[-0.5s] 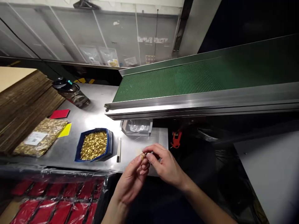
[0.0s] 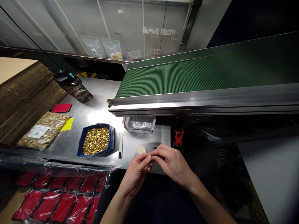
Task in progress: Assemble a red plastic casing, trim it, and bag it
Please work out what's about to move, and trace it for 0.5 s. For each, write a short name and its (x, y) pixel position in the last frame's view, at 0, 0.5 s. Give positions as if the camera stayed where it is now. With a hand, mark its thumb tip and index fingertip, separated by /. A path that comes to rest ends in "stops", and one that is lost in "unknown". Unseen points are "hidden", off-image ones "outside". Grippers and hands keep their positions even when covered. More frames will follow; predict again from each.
small brass insert: (154, 158) (160, 161)
left hand: (154, 157)/(155, 155) (161, 162)/(158, 155)
right hand: (153, 156)/(148, 157) (160, 159)/(156, 159)

